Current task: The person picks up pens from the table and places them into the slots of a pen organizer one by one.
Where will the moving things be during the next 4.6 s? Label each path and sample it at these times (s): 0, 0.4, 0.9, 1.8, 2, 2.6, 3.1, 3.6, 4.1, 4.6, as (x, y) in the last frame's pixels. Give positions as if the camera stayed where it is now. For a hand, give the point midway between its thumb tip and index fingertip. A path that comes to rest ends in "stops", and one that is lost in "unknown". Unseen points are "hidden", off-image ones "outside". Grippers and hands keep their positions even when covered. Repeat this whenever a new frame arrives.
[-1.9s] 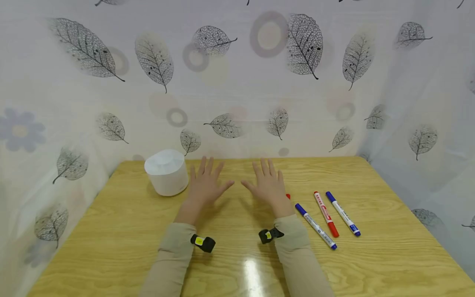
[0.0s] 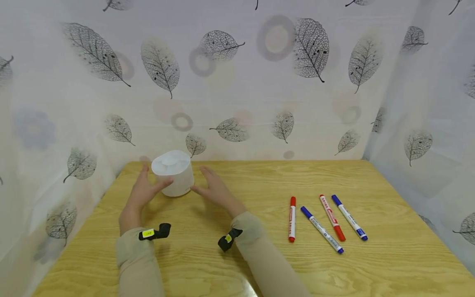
white round pen organizer: (174, 173) (173, 172) (173, 173) (186, 171) (192, 171) (211, 171) (223, 172) (233, 175) (239, 177) (242, 178)

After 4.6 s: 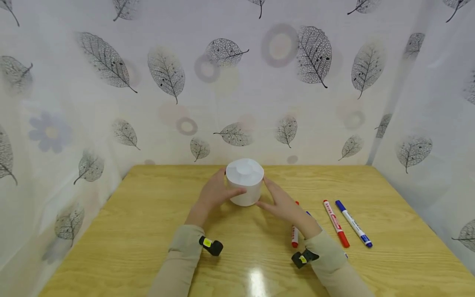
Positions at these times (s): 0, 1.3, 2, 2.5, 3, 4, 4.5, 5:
blue-capped marker: (354, 224) (354, 224) (354, 224) (354, 224) (353, 223) (347, 210) (339, 197) (320, 182)
right hand: (260, 188) (299, 187) (341, 191) (349, 209) (345, 215) (346, 211) (340, 197) (319, 182)

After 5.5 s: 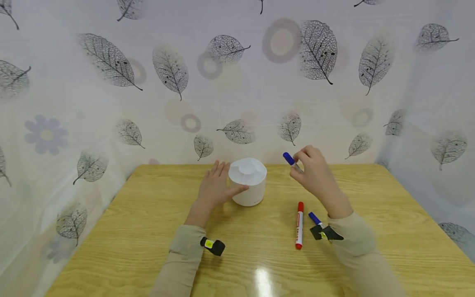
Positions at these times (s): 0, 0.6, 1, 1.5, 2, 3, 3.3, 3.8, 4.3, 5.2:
blue-capped marker: (296, 167) (270, 149) (261, 153) (254, 163) stops
red-capped marker: (342, 224) (342, 224) (342, 224) (342, 224) (342, 224) (342, 224) (342, 224) (338, 221) (329, 204) (290, 169)
right hand: (295, 165) (269, 146) (260, 149) (258, 153) (280, 156) (330, 190) (331, 202) (331, 211) (329, 205) (290, 168)

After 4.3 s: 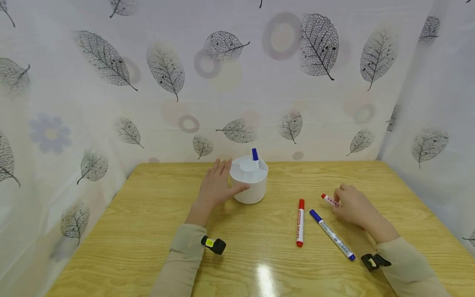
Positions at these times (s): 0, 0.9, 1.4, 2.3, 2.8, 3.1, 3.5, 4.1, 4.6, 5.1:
red-capped marker: (335, 205) (294, 169) (268, 158) (253, 174) (255, 179) stops
blue-capped marker: (332, 235) (332, 235) (332, 235) (332, 235) (332, 235) (332, 235) (332, 235) (332, 235) (334, 235) (317, 213)
right hand: (335, 206) (295, 169) (268, 156) (255, 164) (277, 170) (293, 179) (308, 193) (319, 221) (321, 223) (316, 211)

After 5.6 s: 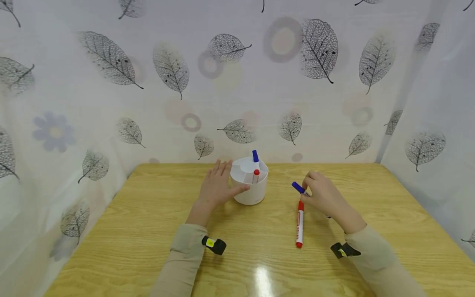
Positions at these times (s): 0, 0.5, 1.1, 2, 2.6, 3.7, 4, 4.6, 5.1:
blue-capped marker: (309, 196) (297, 175) (279, 157) (249, 144) (238, 164) stops
right hand: (303, 194) (293, 172) (275, 151) (248, 135) (242, 140) (282, 158) (291, 169) (297, 193) (303, 208)

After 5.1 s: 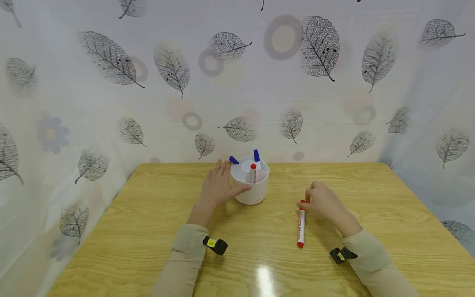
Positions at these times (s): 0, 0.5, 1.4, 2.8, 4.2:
red-capped marker: (301, 224) (301, 226) (300, 199) (275, 154) (243, 158)
right hand: (304, 207) (298, 212) (296, 199) (269, 144) (240, 147)

